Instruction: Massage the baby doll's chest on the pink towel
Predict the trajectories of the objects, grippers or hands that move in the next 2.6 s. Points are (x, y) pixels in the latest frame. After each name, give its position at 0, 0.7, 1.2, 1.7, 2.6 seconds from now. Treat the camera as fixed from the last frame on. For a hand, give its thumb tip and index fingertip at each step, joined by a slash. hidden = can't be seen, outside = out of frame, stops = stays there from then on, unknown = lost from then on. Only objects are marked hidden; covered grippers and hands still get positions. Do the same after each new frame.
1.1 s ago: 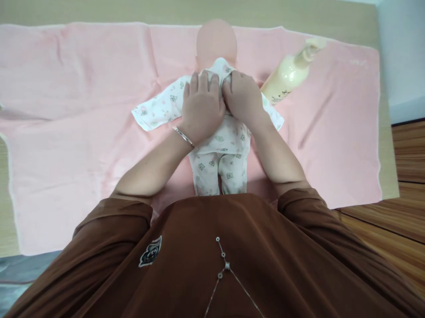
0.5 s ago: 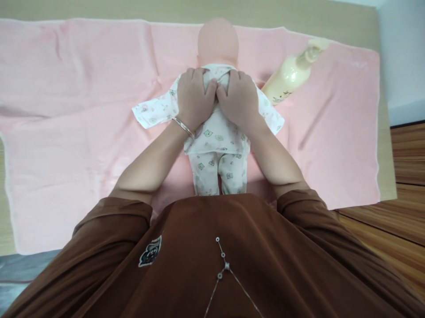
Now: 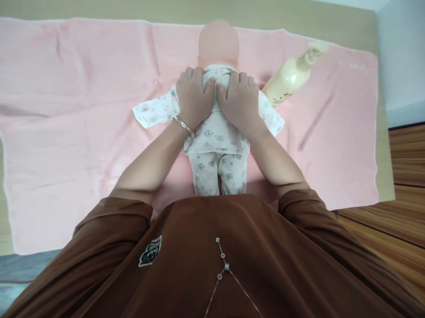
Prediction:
baby doll in white patterned pajamas: (218, 114) (214, 115) (215, 114) (215, 114) (226, 116)
left hand: (213, 79)/(210, 80) (206, 78)/(210, 77) (206, 78)/(210, 79) (205, 79)/(210, 78) (209, 70)/(211, 68)
right hand: (222, 84)/(228, 79) (223, 93)/(216, 75) (214, 108)/(210, 78) (220, 95)/(210, 77) (219, 130)/(202, 105)

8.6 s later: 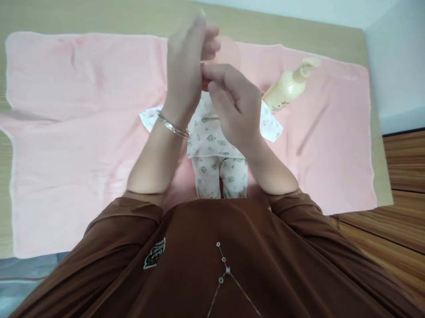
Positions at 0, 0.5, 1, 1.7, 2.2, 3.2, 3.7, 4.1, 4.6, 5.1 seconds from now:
left hand: (191, 8)/(219, 32) (204, 69)/(205, 83) (207, 87)/(211, 85) (207, 83)/(210, 86) (203, 82)/(209, 85) (222, 103)/(227, 89) (224, 104)/(223, 86) (219, 93)/(217, 86) (218, 94)/(212, 86) (213, 93)/(213, 84)
right hand: (219, 88)/(198, 75) (219, 85)/(211, 86) (225, 92)/(213, 91) (220, 104)/(224, 77) (218, 105)/(217, 81) (231, 92)/(234, 79) (232, 93)/(228, 93) (225, 103)/(226, 91) (227, 91)/(231, 92) (227, 93)/(234, 92)

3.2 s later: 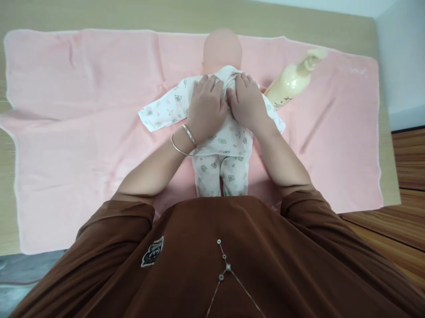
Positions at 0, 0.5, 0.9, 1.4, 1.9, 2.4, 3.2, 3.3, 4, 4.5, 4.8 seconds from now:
left hand: (222, 100)/(227, 85) (224, 101)/(223, 82) (219, 89)/(216, 83) (218, 91)/(212, 82) (212, 89)/(212, 81) (210, 91)/(218, 83) (221, 100)/(219, 82) (222, 105)/(227, 83) (222, 102)/(231, 92) (212, 88)/(215, 81) (220, 100)/(217, 79)
right hand: (231, 89)/(234, 75) (232, 90)/(228, 90) (224, 99)/(225, 87) (227, 88)/(231, 89) (227, 89)/(234, 88) (228, 89)/(234, 87) (229, 90)/(230, 83) (232, 83)/(234, 80) (229, 90)/(235, 76) (218, 107)/(221, 87) (227, 88)/(229, 78)

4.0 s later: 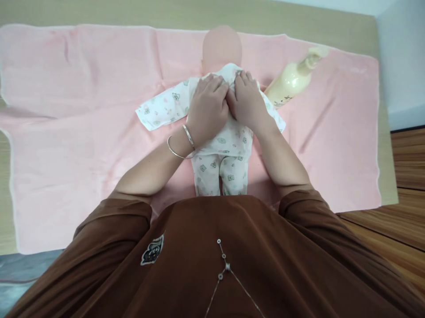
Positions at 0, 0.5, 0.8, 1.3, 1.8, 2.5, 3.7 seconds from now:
left hand: (221, 100)/(231, 90) (212, 86)/(215, 79) (220, 99)/(217, 77) (213, 86)/(211, 77) (212, 86)/(208, 83) (211, 85)/(209, 82) (240, 70)/(246, 63)
right hand: (229, 88)/(235, 75) (218, 105)/(221, 85) (227, 87)/(229, 76) (224, 95)/(226, 85) (222, 88)/(232, 81) (219, 105)/(218, 80) unknown

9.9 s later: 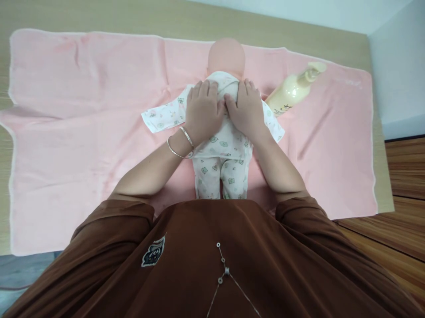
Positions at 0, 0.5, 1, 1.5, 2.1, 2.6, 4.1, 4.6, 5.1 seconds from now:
left hand: (228, 99)/(224, 84) (224, 92)/(220, 88) (223, 104)/(227, 102) (220, 95)/(216, 88) (221, 95)/(219, 100) (224, 102)/(221, 101) (220, 92)/(218, 93) (228, 103)/(229, 91) (229, 108)/(232, 95)
right hand: (228, 95)/(240, 81) (222, 115)/(232, 92) (230, 95)/(234, 92) (229, 102)/(235, 102) (229, 93)/(235, 99) (235, 96)/(234, 99) (228, 103)/(228, 109) (232, 96)/(231, 101) (232, 98)/(234, 93)

